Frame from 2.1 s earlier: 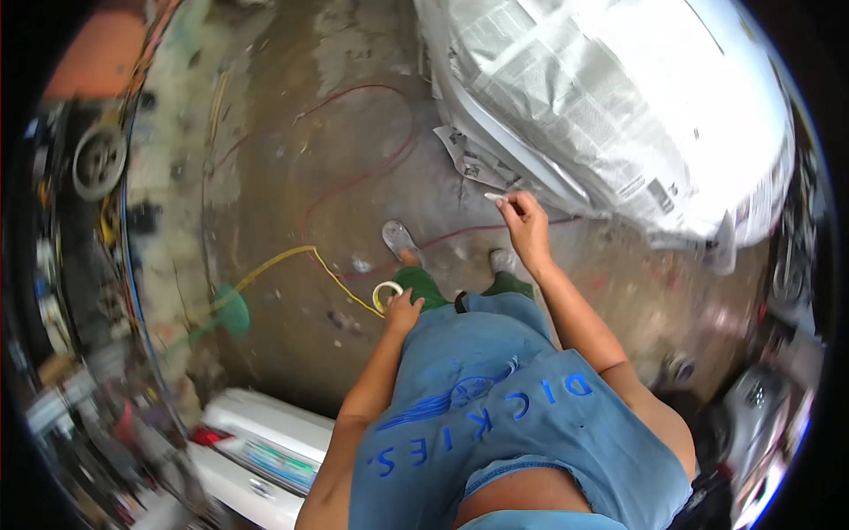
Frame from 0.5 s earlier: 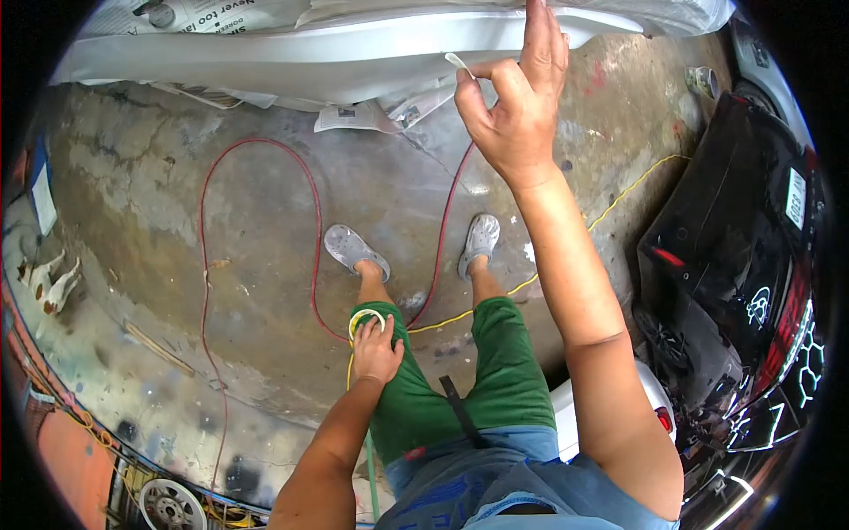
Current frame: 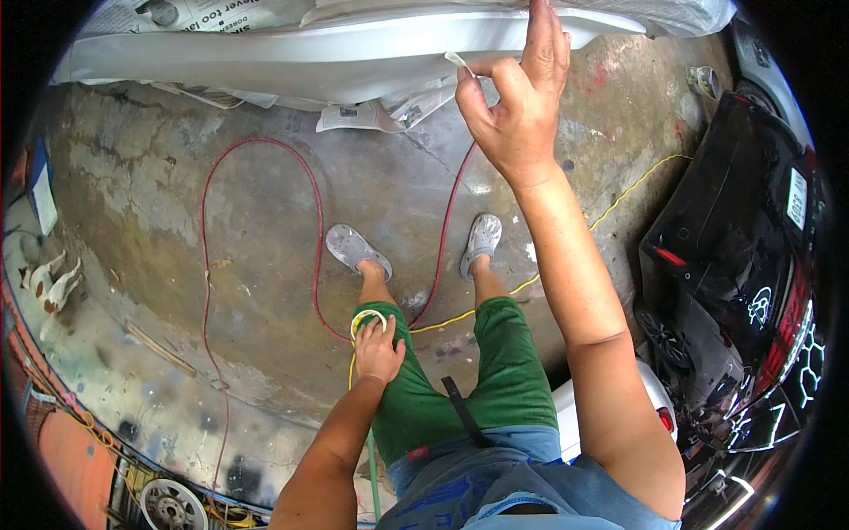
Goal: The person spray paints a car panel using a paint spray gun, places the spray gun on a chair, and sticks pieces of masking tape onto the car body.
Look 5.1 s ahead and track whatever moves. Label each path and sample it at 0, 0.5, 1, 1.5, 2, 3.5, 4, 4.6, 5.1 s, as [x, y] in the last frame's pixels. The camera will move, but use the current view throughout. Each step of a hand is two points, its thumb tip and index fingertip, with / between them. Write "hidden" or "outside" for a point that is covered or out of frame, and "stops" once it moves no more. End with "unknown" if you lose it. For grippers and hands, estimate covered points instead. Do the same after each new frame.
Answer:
masking tape roll: [369, 325] [369, 324] [370, 325] [370, 325] [371, 325] [368, 326] [369, 325] [394, 320] [506, 171]
small strip of masking tape: [459, 64] [458, 63] [458, 62] [458, 61] [459, 60] [457, 60] [483, 77] [501, 269] [581, 182]
left hand: [402, 341]/[392, 316] [401, 341]/[391, 316] [402, 342]/[392, 317] [400, 342]/[392, 318] [401, 343]/[392, 319] [398, 343]/[392, 320] [399, 343]/[393, 320] [421, 341]/[419, 317] [518, 190]/[523, 171]
right hand: [478, 68]/[497, 71] [475, 65]/[494, 68] [478, 69]/[497, 73] [476, 64]/[495, 70] [479, 67]/[495, 69] [477, 66]/[494, 71] [494, 83]/[505, 85] [503, 272]/[500, 272] [583, 185]/[578, 181]

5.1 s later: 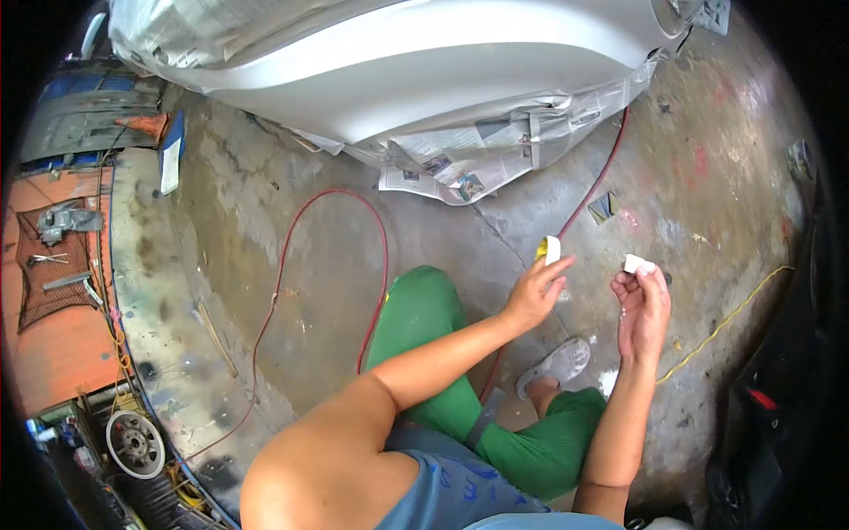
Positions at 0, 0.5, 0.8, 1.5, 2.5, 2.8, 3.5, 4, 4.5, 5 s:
masking tape roll: [548, 250] [496, 206] [465, 187] [469, 172] [524, 257] [507, 253] [524, 248] stops
small strip of masking tape: [639, 265] [605, 263] [550, 269] [508, 247] [570, 230] [569, 223] [322, 46] stops
left hand: [562, 278]/[569, 253] [529, 265]/[524, 250] [498, 261]/[498, 230] [487, 247]/[488, 222] [543, 218]/[554, 219] [518, 222]/[542, 203] [539, 271]/[551, 252] stops
right hand: [642, 270]/[637, 263] [618, 273]/[605, 254] [570, 273]/[553, 259] [537, 244]/[512, 237] [561, 246]/[576, 227] [563, 227]/[566, 221] [334, 43]/[312, 42] stops

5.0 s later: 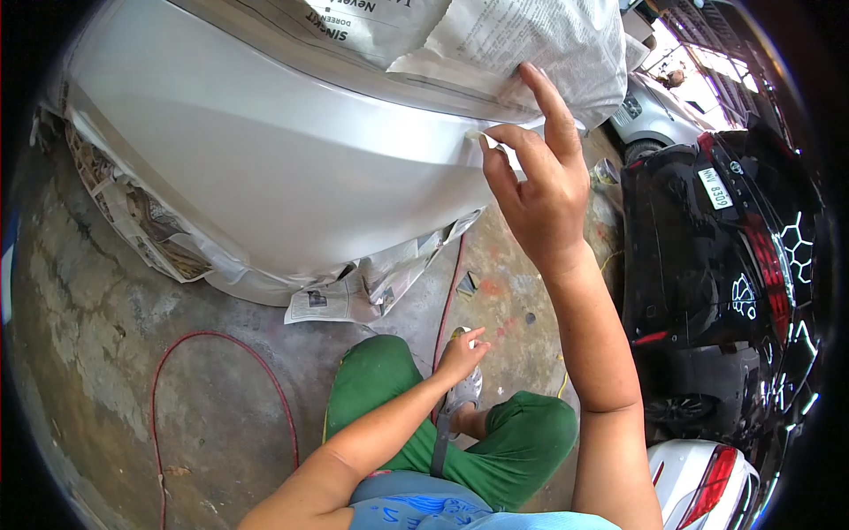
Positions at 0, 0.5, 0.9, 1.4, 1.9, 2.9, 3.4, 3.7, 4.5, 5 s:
masking tape roll: [462, 335] [462, 336] [462, 335] [462, 337] [457, 339] [458, 339] [458, 339] [483, 301] [521, 271] [523, 273]
small strip of masking tape: [480, 136] [488, 136] [480, 136] [490, 138] [551, 209] [512, 356] [532, 286] [542, 282] [552, 278] [555, 287]
left hand: [488, 345]/[482, 329] [488, 346]/[482, 330] [488, 347]/[482, 331] [488, 347]/[483, 332] [481, 351]/[475, 337] [473, 365]/[469, 362] [473, 351]/[471, 352] [505, 315]/[501, 310] [536, 283]/[536, 280] [536, 288]/[539, 280]
right hand: [496, 149]/[500, 135] [498, 147]/[505, 133] [497, 139]/[497, 133] [497, 149]/[507, 137] [552, 222]/[571, 204] [519, 361]/[523, 349] [537, 286]/[529, 288] [544, 284]/[539, 283] [557, 300]/[554, 272] [557, 292]/[554, 285]

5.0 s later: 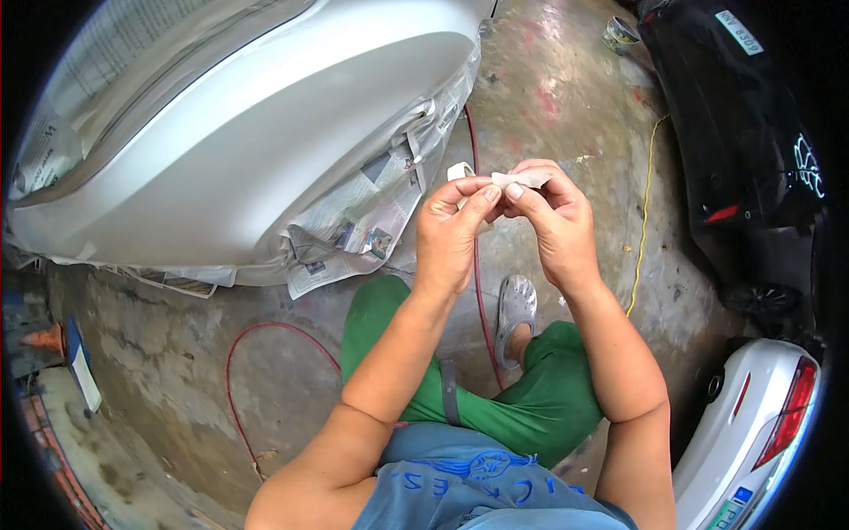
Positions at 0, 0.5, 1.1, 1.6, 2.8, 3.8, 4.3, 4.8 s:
masking tape roll: [462, 175] [466, 254] [455, 243] [457, 246] [456, 248] [423, 235] [435, 211] [432, 207]
small strip of masking tape: [517, 180] [276, 101] [201, 91] [197, 93] [198, 90] [477, 194] [482, 203] [467, 196]
left hand: [489, 190]/[493, 176] [500, 270]/[495, 245] [494, 256]/[487, 234] [496, 259]/[489, 237] [495, 263]/[490, 239] [449, 243]/[455, 232] [458, 227]/[463, 213] [446, 213]/[455, 208]
right hand: [515, 189]/[512, 178] [308, 96]/[271, 83] [209, 88]/[189, 84] [217, 87]/[188, 83] [211, 84]/[191, 81] [470, 199]/[467, 190] [468, 215]/[473, 201] [464, 226]/[475, 177]

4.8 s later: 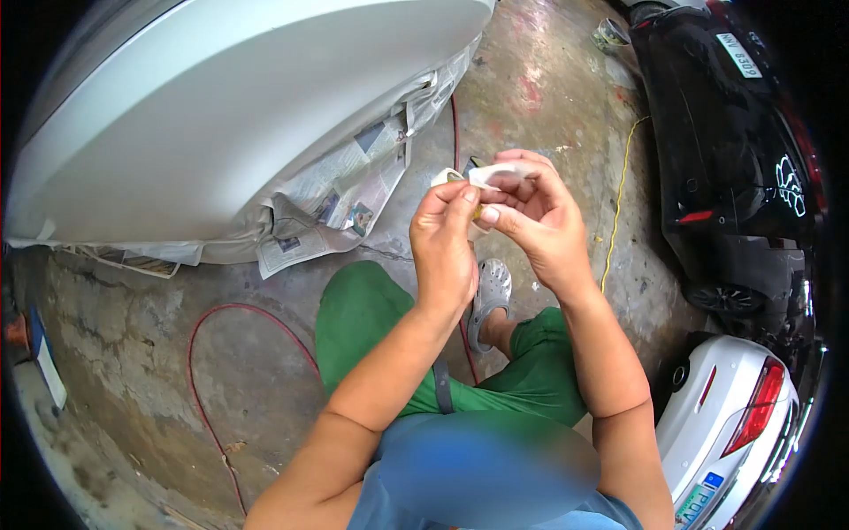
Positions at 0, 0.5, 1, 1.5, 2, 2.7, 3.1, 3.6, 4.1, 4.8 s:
masking tape roll: [450, 182] [456, 184] [439, 230] [433, 223] [422, 217] stops
small strip of masking tape: [494, 174] [507, 189] [439, 87] [261, 16] [367, 46] [268, 20] [272, 20] [276, 20] [283, 19] [273, 23]
left hand: [465, 190]/[474, 185] [469, 195]/[478, 187] [476, 241]/[470, 217] [473, 234]/[466, 211] [462, 231]/[459, 209] stops
right hand: [494, 205]/[505, 155] [497, 199]/[496, 187] [447, 89]/[424, 47] [287, 6]/[241, 1] [377, 55]/[366, 35] [285, 9]/[264, 8] [284, 14]/[266, 10] [289, 16]/[267, 10] [287, 13]/[270, 12] [282, 16]/[267, 10]

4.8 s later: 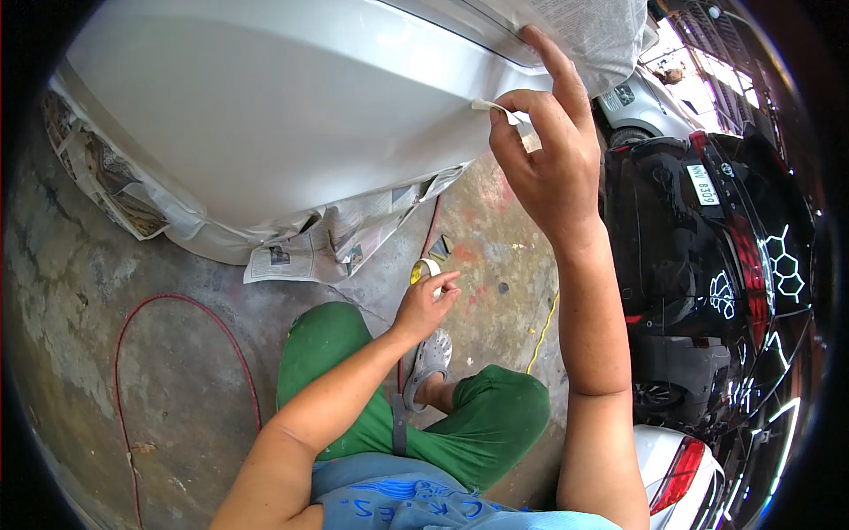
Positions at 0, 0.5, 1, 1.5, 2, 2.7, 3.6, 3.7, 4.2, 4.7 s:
masking tape roll: [426, 272] [426, 272] [422, 275] [417, 315] [404, 311] [424, 322] [432, 302] [445, 294] [499, 263] [541, 290]
small strip of masking tape: [496, 110] [504, 112] [594, 246] [478, 370] [509, 389] [562, 340] [523, 292] [518, 292] hidden hidden
left hand: [457, 292]/[456, 275] [456, 293]/[457, 275] [452, 293]/[450, 277] [446, 338]/[441, 333] [428, 333]/[422, 325] [443, 345]/[438, 338] [458, 302]/[456, 306] [468, 283]/[467, 285] [532, 273]/[525, 246] [558, 289]/[561, 271]
right hand: [499, 108]/[504, 103] [506, 112]/[509, 106] [582, 239]/[598, 227] [499, 384]/[491, 357] [525, 390]/[525, 381] [568, 327]/[575, 331] [540, 277]/[535, 275] [534, 278]/[530, 274] [553, 294]/[533, 278] [565, 339]/[568, 330]

